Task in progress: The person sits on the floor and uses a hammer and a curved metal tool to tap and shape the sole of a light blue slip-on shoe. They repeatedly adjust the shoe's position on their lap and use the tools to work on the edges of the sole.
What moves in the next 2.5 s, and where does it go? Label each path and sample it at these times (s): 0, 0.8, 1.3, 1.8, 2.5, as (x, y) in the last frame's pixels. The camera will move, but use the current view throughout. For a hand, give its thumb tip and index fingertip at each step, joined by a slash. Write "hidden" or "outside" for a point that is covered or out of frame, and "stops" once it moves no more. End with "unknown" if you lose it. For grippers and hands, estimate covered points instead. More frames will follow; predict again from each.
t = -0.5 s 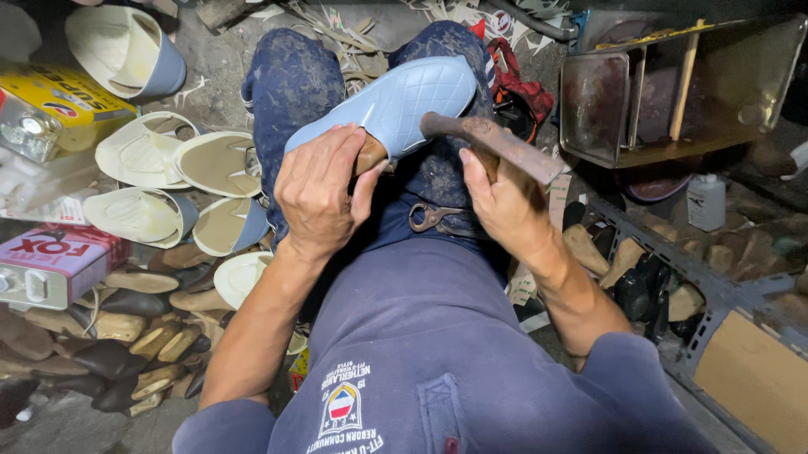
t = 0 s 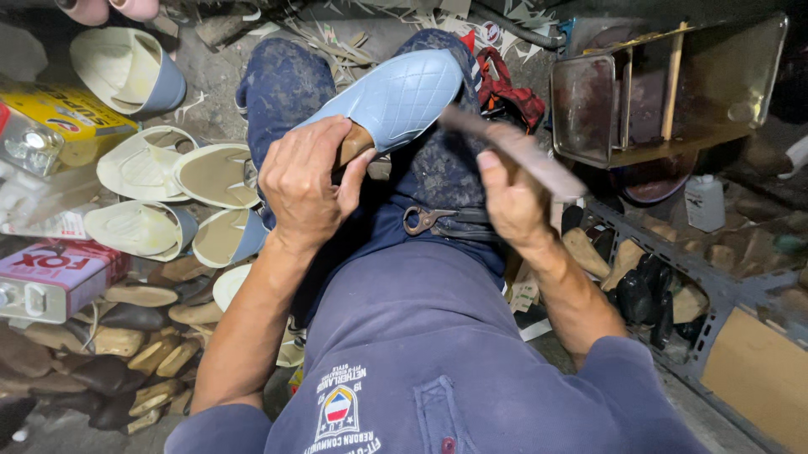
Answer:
light blue slip-on shoe: (376, 107) (371, 108) (364, 115) (343, 134) (356, 131)
curved metal hammering tool: (511, 149) (476, 102) hidden hidden hidden
metal pincer pliers: (448, 223) (448, 223) (448, 223) (448, 223) (487, 238)
left hand: (374, 149)/(350, 124) (373, 153)/(351, 125) (410, 181)/(400, 192) (319, 150)/(337, 109) (299, 118)/(373, 88)
right hand: (484, 150)/(489, 135) (453, 103)/(446, 89) unknown

